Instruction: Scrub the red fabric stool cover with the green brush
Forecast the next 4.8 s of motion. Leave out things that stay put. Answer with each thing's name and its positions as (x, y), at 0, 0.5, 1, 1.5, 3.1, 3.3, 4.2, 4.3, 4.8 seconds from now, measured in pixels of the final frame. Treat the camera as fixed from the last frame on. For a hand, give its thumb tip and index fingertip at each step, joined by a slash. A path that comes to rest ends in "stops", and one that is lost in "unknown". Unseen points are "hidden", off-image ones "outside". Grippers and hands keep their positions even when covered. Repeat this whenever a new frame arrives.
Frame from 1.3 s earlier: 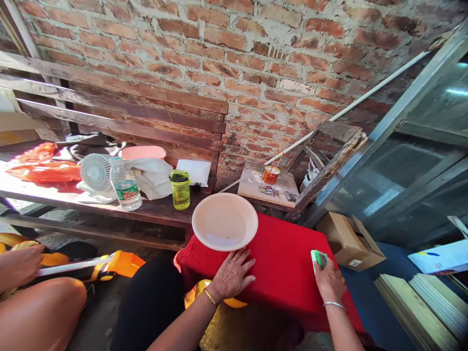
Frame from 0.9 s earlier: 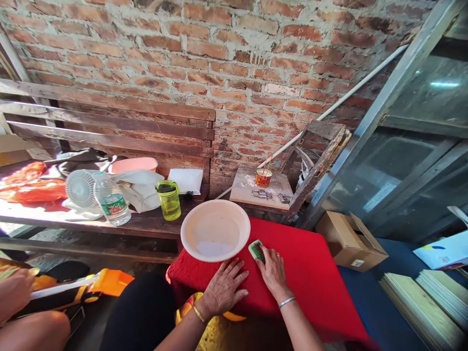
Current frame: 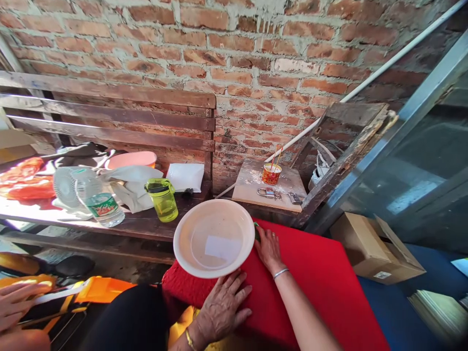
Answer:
green scrub brush: (257, 232) (334, 246) (371, 287) (334, 268) hidden (362, 314) (316, 302) (277, 299) (255, 279)
left hand: (247, 311)/(252, 288) (244, 309)/(250, 288) (244, 303)/(249, 286) (236, 293)/(245, 280) (237, 291)/(245, 279) (238, 292)/(245, 279) (244, 298)/(246, 295) (229, 299)/(235, 294) (186, 269)/(194, 268)
right hand: (256, 239)/(256, 228) (333, 247)/(342, 244) (374, 283)/(378, 284) (337, 275)/(340, 266) unknown

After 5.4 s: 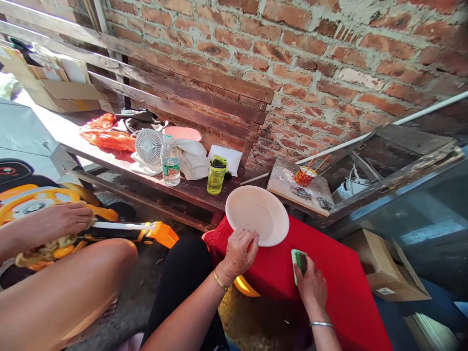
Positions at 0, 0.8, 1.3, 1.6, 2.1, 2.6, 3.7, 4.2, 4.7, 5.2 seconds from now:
green scrub brush: (299, 263) (293, 271) (339, 287) (297, 270) (343, 303) (295, 269) (357, 301) (291, 259) (367, 292) (313, 273)
left hand: (256, 237)/(260, 240) (273, 255)/(276, 259) (278, 267)/(282, 269) (277, 270)/(278, 273) (274, 298)/(283, 274) (269, 291)/(281, 272) (269, 287)/(280, 272) stops
right hand: (296, 264)/(306, 257) (294, 274)/(300, 264) (334, 286)/(347, 285) (300, 276)/(306, 266) (341, 304)/(352, 301) (298, 275)/(300, 265) (357, 304)/(367, 302) (296, 265)/(296, 254) (367, 291)/(376, 292) (316, 279)/(317, 269)

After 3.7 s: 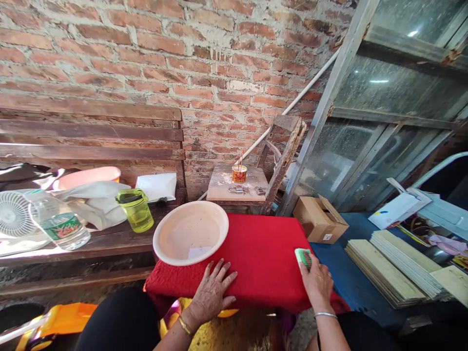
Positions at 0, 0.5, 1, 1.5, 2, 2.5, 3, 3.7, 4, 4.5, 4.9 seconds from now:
green scrub brush: (303, 259) (245, 254) (309, 247) (266, 256) (308, 252) (270, 251) (244, 256) (271, 232) (232, 240) (292, 221) (269, 245)
left hand: (231, 296)/(236, 274) (230, 298)/(236, 274) (231, 299)/(236, 274) (229, 296)/(235, 273) (221, 302)/(230, 275) (214, 302)/(225, 274) (220, 303)/(227, 275) stops
right hand: (303, 262)/(310, 255) (249, 258)/(248, 248) (307, 246)/(314, 243) (268, 260)/(268, 250) (308, 254)/(312, 249) (273, 257)/(271, 248) (247, 260)/(244, 249) (270, 234)/(272, 228) (233, 239)/(231, 234) (292, 222)/(295, 220) (272, 248)/(271, 241)

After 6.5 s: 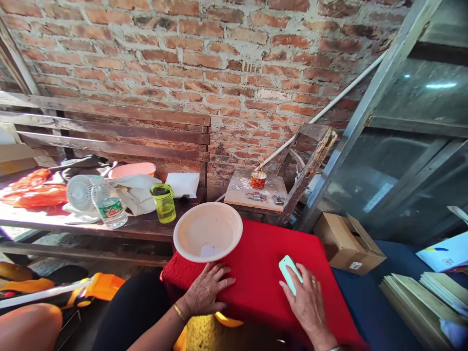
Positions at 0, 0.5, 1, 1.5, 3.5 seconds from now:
green scrub brush: (290, 273) (299, 268) (254, 266) (311, 262) (312, 251)
right hand: (287, 278)/(290, 266) (295, 271)/(298, 267) (252, 275)/(251, 264) (305, 269)/(308, 263) (306, 252)/(309, 249)

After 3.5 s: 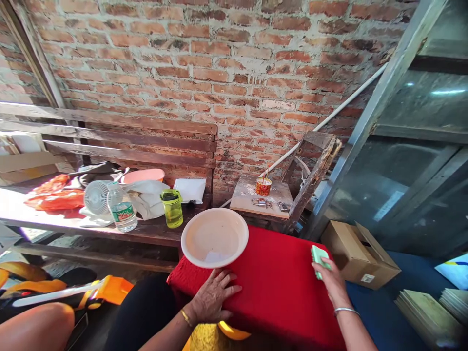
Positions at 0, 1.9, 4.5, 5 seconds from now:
green scrub brush: (320, 260) (349, 266) (291, 270) (329, 278)
right hand: (314, 261)/(317, 258) (340, 261)/(344, 263) (290, 279)/(290, 273) (323, 282)/(325, 283)

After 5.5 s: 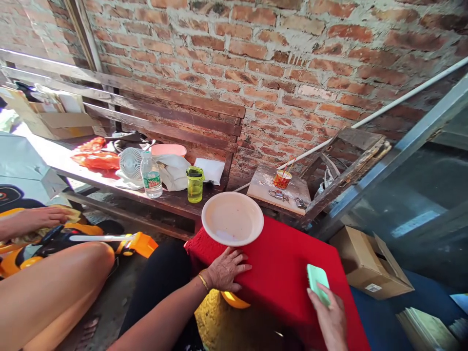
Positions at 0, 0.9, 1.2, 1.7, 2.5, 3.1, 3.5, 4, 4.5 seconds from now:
green scrub brush: (318, 283) (353, 322) (275, 285) (372, 333) (283, 270) (308, 278) (341, 313) (288, 291) (342, 315)
left hand: (241, 291)/(252, 266) (240, 289)/(250, 266) (240, 289)/(251, 266) (241, 289)/(252, 268) (228, 241)/(230, 239) (237, 243)/(237, 242) (237, 243)/(235, 245) (237, 244)/(236, 245) (227, 243)/(234, 243)
right hand: (302, 285)/(305, 281) (341, 320)/(345, 321) (274, 301)/(272, 288) (355, 331)/(362, 333) (276, 276)/(280, 272) (301, 280)/(307, 281) (331, 312)/(337, 317) (284, 303)/(287, 295) (332, 321)/(339, 322)

